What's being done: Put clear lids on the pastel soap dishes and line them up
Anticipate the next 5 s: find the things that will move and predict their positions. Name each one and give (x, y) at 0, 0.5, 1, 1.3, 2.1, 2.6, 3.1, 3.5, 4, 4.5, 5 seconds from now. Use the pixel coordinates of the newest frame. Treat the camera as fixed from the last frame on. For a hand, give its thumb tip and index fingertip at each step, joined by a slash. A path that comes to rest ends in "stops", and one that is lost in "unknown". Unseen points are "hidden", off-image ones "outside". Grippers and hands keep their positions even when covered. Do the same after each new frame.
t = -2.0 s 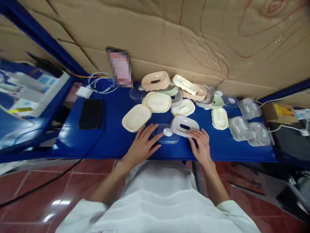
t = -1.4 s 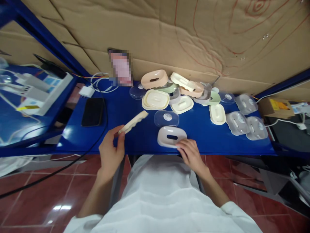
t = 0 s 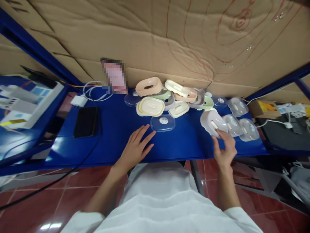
lavender soap dish: (213, 123) (196, 134) (165, 131) (166, 131) (183, 131) (194, 125) stops
clear lid with sticker: (163, 123) (159, 127) (165, 131) (167, 131) (183, 130) (194, 125) stops
cream soap dish tray: (214, 124) (196, 135) hidden hidden hidden hidden hidden hidden hidden hidden hidden
cream soap dish tray: (152, 106) (152, 106) (152, 106) (152, 106) (152, 106) (156, 120) (168, 139) (163, 142) (154, 137) (156, 137) (163, 133)
lavender soap dish: (170, 102) (170, 102) (170, 102) (170, 102) (170, 102) (170, 102) (170, 102) (170, 102) (167, 125) (156, 136) (163, 133)
peach soap dish: (149, 86) (149, 86) (149, 86) (149, 86) (149, 86) (149, 86) (149, 86) (149, 86) (149, 86) (149, 86) (139, 88)
cream soap dish tray: (139, 109) (139, 109) (139, 109) (139, 109) (139, 109) (142, 122) (143, 118) stops
left hand: (152, 144)/(156, 132) (154, 136)/(157, 129) (157, 144)/(161, 136) (158, 144)/(163, 138) (153, 133)/(156, 120) (149, 139)/(154, 133) (150, 145)/(152, 133) (142, 140)/(142, 129) (145, 147)/(149, 137) (149, 147)/(153, 137) (140, 106)/(141, 94)
right hand: (213, 139)/(215, 133) (199, 148)/(197, 143) (172, 146)/(170, 135) (175, 146)/(171, 136) (189, 142)/(190, 132) (168, 134)/(160, 126) (180, 138)/(178, 133) (169, 130)/(167, 123) (171, 139)/(167, 131) (164, 147)/(158, 140) (167, 144)/(164, 137)

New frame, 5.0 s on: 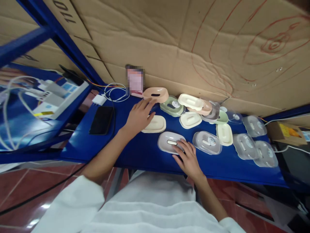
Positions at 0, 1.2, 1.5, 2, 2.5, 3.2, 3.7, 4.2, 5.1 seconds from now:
lavender soap dish: (171, 142) (173, 141) (173, 141) (169, 145) (167, 146) (173, 149) (206, 165) (233, 156) (237, 160)
clear lid with sticker: (173, 105) (171, 103) (176, 120) (169, 143) (167, 144) (173, 148) (206, 164) (233, 155) (237, 159)
peach soap dish: (155, 95) (144, 119) stops
left hand: (153, 113)/(156, 101) (146, 136)/(151, 128) (166, 155)/(170, 149) (160, 154)/(167, 145) (159, 155)/(163, 144) (160, 156)/(163, 144) (172, 152)/(180, 144) (187, 156)/(198, 151) (144, 134)/(145, 124)
right hand: (175, 155)/(172, 147) (170, 114)/(174, 97) (175, 132)/(177, 116) (169, 156)/(165, 143) (169, 158)/(164, 146) (175, 161)/(172, 147) (204, 173)/(211, 162) (226, 161)/(242, 155) (215, 136)/(218, 130)

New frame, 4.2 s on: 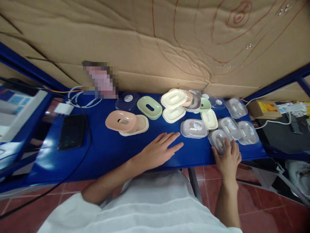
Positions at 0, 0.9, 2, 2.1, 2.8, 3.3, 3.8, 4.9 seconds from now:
peach soap dish: (122, 121) (123, 121) (157, 145) (159, 144) (158, 143) (156, 141) (155, 141) (151, 141)
cream soap dish tray: (209, 118) (206, 117) (157, 149) (159, 147) (158, 143) (156, 141) (155, 141) hidden
clear lid with sticker: (127, 101) (127, 101) (127, 101) (127, 101) (130, 101) (126, 106) (122, 117) (152, 140)
left hand: (173, 151)/(183, 144) (125, 137)/(125, 127) (159, 158)/(166, 152) (158, 157)/(164, 151) (137, 116)/(132, 103) (130, 115)/(121, 104) (123, 128)/(116, 116) (138, 144)/(145, 140)
right hand: (213, 147)/(227, 138) (201, 125)/(203, 118) (165, 159)/(161, 148) (167, 156)/(162, 146) (163, 155)/(159, 149) (162, 153)/(157, 147) (162, 152)/(162, 137) (162, 152)/(160, 138)

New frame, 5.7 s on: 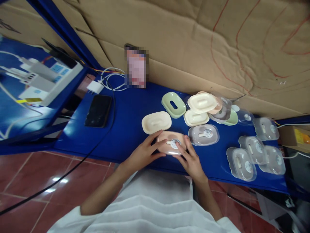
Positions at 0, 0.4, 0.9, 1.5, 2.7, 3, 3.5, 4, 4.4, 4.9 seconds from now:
peach soap dish: (171, 143) (183, 155) (209, 157) (221, 146) stops
clear lid with sticker: (171, 142) (183, 154) (209, 156) (221, 145) stops
cream soap dish tray: (156, 122) (156, 122) (156, 131) (157, 138) (164, 137) (163, 137) (158, 134) (141, 129) hidden hidden
green soap dish: (173, 105) (173, 105) (173, 105) (173, 105) (163, 136) (163, 136) (158, 133) (142, 129) (153, 132) (151, 130)
clear lid with sticker: hidden hidden hidden hidden hidden hidden hidden (170, 116) (154, 130) (152, 129)
left hand: (163, 154)/(167, 140) (162, 158)/(168, 145) (154, 143)/(154, 139) (150, 149)/(153, 148) (154, 147)/(161, 141) (154, 147)/(161, 143) (150, 145)/(155, 138) (137, 142)/(140, 134) (147, 144)/(144, 127) (145, 141)/(145, 130)
right hand: (177, 154)/(177, 144) (189, 164)/(187, 154) (196, 167)/(203, 157) (184, 144)/(181, 131) (173, 149)/(164, 144) (171, 150)/(165, 147) (178, 115)/(184, 102) (168, 128)/(165, 117) (153, 143)/(149, 133) (159, 137)/(148, 131)

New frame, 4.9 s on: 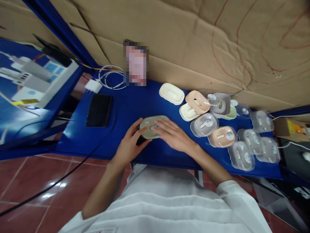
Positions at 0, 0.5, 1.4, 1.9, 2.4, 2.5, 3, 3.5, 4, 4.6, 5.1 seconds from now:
green soap dish: (154, 127) (142, 112) (161, 98) stops
clear lid with sticker: (155, 126) (142, 111) (161, 97) stops
cream soap dish tray: (171, 93) (171, 110) (162, 133) (161, 130) (160, 130) (160, 130) hidden hidden hidden hidden hidden
peach soap dish: (198, 102) (198, 102) (181, 119) (162, 129) (159, 130) (160, 130) (161, 132) (160, 134) (160, 136) (157, 137) (157, 137)
clear lid with sticker: hidden hidden (201, 99) (201, 99) (197, 99) (197, 97) (162, 130) (161, 133) (160, 135) (158, 136) (158, 136)
left hand: (149, 138)/(148, 127) (143, 125)/(134, 113) (152, 141)/(154, 126) (154, 140)/(156, 127) (153, 140)/(154, 125) (154, 140)/(154, 125) (156, 143)/(151, 122) (156, 145)/(153, 126) (154, 147)/(153, 130) (152, 148)/(152, 132) (152, 148)/(152, 133)
right hand: (163, 133)/(151, 128) (176, 122)/(171, 117) (184, 129)/(178, 124) (169, 140)/(161, 136) (201, 105)/(201, 92) (202, 103)/(201, 92) (168, 138)/(163, 128) (163, 145)/(158, 135) (164, 146)/(156, 139) (162, 147)/(152, 142) (164, 148)/(153, 144)

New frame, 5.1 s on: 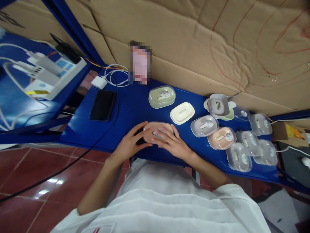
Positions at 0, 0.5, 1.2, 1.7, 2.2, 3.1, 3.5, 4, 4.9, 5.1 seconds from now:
peach soap dish: (156, 133) (157, 134) (156, 133) (156, 132) (156, 130) (179, 107) stops
clear lid with sticker: (157, 132) (158, 133) (156, 132) (156, 131) (156, 130) (179, 106) stops
cream soap dish tray: (183, 113) (183, 113) (183, 113) (183, 113) (183, 113) (175, 129) (164, 137) (170, 146) (167, 136) (168, 135)
grey-lavender soap dish: (218, 105) (218, 105) (218, 105) (218, 105) (218, 105) (223, 103) (215, 112) (179, 132) (169, 133) (170, 133)
left hand: (151, 144)/(151, 129) (149, 145)/(151, 131) (146, 144)/(152, 133) (146, 143)/(151, 131) (147, 140)/(147, 132) (172, 145)/(176, 139) (155, 147)/(162, 142) (162, 147)/(168, 139) (157, 143)/(164, 139) (157, 143)/(164, 137)
right hand: (163, 144)/(152, 140) (165, 144)/(151, 144) (159, 145)/(152, 139) (159, 144)/(152, 138) (164, 138)/(161, 126) (213, 117)/(214, 110) (232, 122)/(227, 120) (190, 138)/(192, 126) (173, 149)/(168, 144) (186, 145)/(179, 138)

